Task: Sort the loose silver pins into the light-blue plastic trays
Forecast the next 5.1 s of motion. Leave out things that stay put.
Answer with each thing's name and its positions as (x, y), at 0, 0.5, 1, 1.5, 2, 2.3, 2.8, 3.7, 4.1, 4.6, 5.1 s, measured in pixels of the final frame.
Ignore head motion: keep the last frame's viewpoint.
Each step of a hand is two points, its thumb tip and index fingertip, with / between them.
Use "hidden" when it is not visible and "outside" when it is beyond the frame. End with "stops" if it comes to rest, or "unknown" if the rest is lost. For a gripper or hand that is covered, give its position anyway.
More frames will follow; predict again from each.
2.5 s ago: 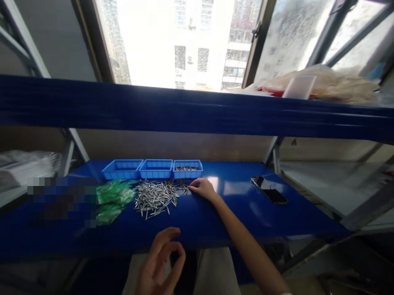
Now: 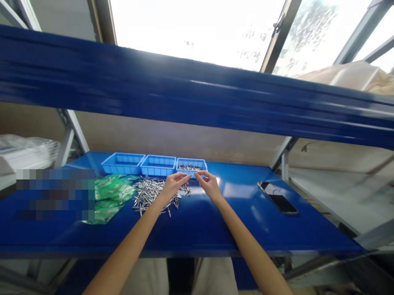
small silver pin: (193, 175) (193, 176) (191, 177) (192, 176) (191, 176) (192, 179) (176, 171) hidden hidden hidden hidden
left hand: (191, 177)/(190, 178) (184, 176)/(182, 166) (187, 177)/(186, 166) (192, 182)/(189, 170) (189, 176)/(189, 176) (193, 182)/(191, 182) (177, 168)/(176, 169) (182, 172)/(183, 174) (186, 181)/(185, 183) (188, 182)/(184, 184) (189, 183)/(189, 184)
right hand: (195, 175)/(194, 177) (195, 176)/(194, 178) (193, 177)/(192, 179) (195, 175)/(193, 177) (193, 177)/(193, 179) (193, 176)/(193, 178) (194, 184)/(193, 185) (188, 196)/(189, 187) (189, 190)/(189, 187) (194, 182)/(193, 180) (192, 179)/(191, 177)

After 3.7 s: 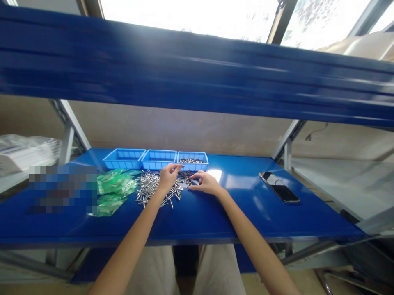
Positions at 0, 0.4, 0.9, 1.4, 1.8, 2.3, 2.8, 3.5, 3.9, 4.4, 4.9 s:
small silver pin: hidden (189, 179) (193, 174) (191, 174) (191, 169) (190, 173) stops
left hand: (183, 165)/(184, 167) (188, 174)/(187, 176) (190, 175)/(185, 177) (191, 175)/(190, 177) (189, 170)/(189, 169) (189, 172)/(188, 172) (190, 172)/(189, 172) (191, 175)/(191, 175) (190, 173)/(189, 173) (190, 174)/(190, 174) (191, 175)/(191, 176)
right hand: (190, 188)/(191, 180) (191, 182)/(191, 180) (196, 175)/(195, 173) (193, 172)/(192, 170) (195, 170)/(193, 167) (190, 176)/(189, 175) (193, 175)/(194, 175) (194, 176)/(194, 175) (196, 175)/(195, 174) (195, 177)/(195, 176) (193, 172)/(193, 171)

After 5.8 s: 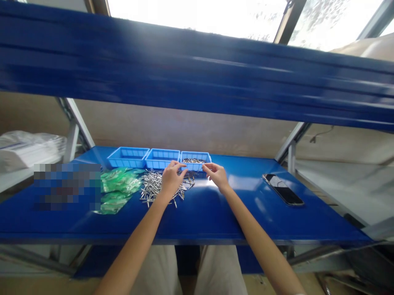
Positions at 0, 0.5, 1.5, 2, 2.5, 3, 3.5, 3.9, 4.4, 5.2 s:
small silver pin: hidden hidden (193, 174) (192, 173) (200, 168) hidden hidden hidden hidden hidden
left hand: (187, 170)/(187, 168) (182, 167)/(182, 162) (192, 175)/(192, 175) (191, 170)/(190, 172) (190, 181)/(192, 182) (188, 178)/(191, 180) (191, 175)/(190, 176) (192, 176)/(191, 175) (193, 171)/(192, 170) (193, 175)/(193, 175)
right hand: (202, 167)/(201, 168) (196, 170)/(196, 164) (195, 174)/(195, 174) (195, 173)/(195, 175) (200, 169)/(200, 170) (200, 169)/(199, 166) (196, 177)/(196, 177) (196, 173)/(196, 173) stops

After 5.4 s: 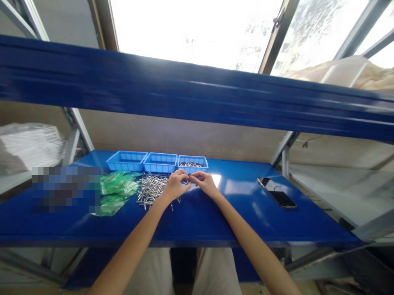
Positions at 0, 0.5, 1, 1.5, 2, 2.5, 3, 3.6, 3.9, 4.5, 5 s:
small silver pin: (190, 178) (189, 176) (196, 173) (195, 174) (190, 173) (186, 177) (198, 169) hidden hidden hidden hidden
left hand: (191, 181)/(191, 181) (186, 176)/(185, 176) (180, 172)/(184, 172) (180, 173)/(184, 172) (188, 174)/(188, 172) (186, 173)/(185, 173) (192, 183)/(192, 181) (190, 186)/(193, 185) (191, 186)/(191, 185) (189, 184)/(192, 182) (191, 177)/(192, 178)
right hand: (191, 177)/(191, 177) (193, 176)/(193, 177) (197, 175)/(196, 173) (195, 175)/(195, 176) (193, 173)/(190, 171) (188, 180)/(186, 181) (198, 170)/(196, 170) (197, 176)/(195, 172) (198, 180)/(195, 177) (193, 183)/(192, 182) (194, 178)/(194, 178)

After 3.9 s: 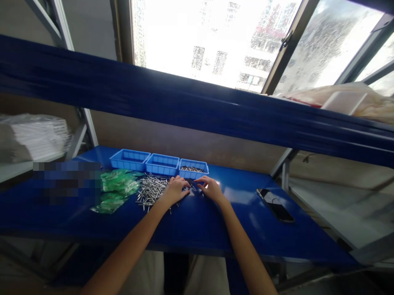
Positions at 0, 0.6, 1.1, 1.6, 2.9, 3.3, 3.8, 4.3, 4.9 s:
small silver pin: hidden (191, 186) (192, 181) (203, 175) (193, 178) (195, 177) (188, 181) (193, 176) (199, 177)
left hand: (190, 190)/(190, 189) (188, 188)/(191, 187) (191, 182)/(192, 183) (194, 192)/(195, 187) (191, 180)/(192, 181) (193, 180)/(194, 179) (189, 173)/(188, 175) (191, 178)/(191, 177) (180, 172)/(180, 174)
right hand: (198, 185)/(195, 182) (193, 187)/(192, 187) (194, 183)/(194, 183) (203, 175)/(201, 176) (195, 178)/(193, 180) (196, 176)/(195, 179) (190, 182)/(190, 184) (195, 177)/(194, 178) (199, 175)/(197, 176)

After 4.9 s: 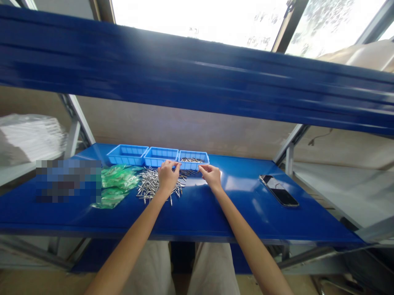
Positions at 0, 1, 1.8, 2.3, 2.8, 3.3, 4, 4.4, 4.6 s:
left hand: (180, 164)/(180, 166) (178, 164)/(178, 166) (191, 169)/(190, 174) (188, 166)/(186, 167) (186, 169)/(185, 169) (172, 162)/(171, 164) (186, 177)/(183, 184) (186, 177)/(180, 187) (183, 170)/(178, 182)
right hand: (199, 166)/(198, 167) (182, 195)/(181, 190) (194, 166)/(192, 169) (193, 169)/(191, 170) (193, 169)/(193, 171) (198, 167)/(197, 165) (185, 181)/(184, 181) stops

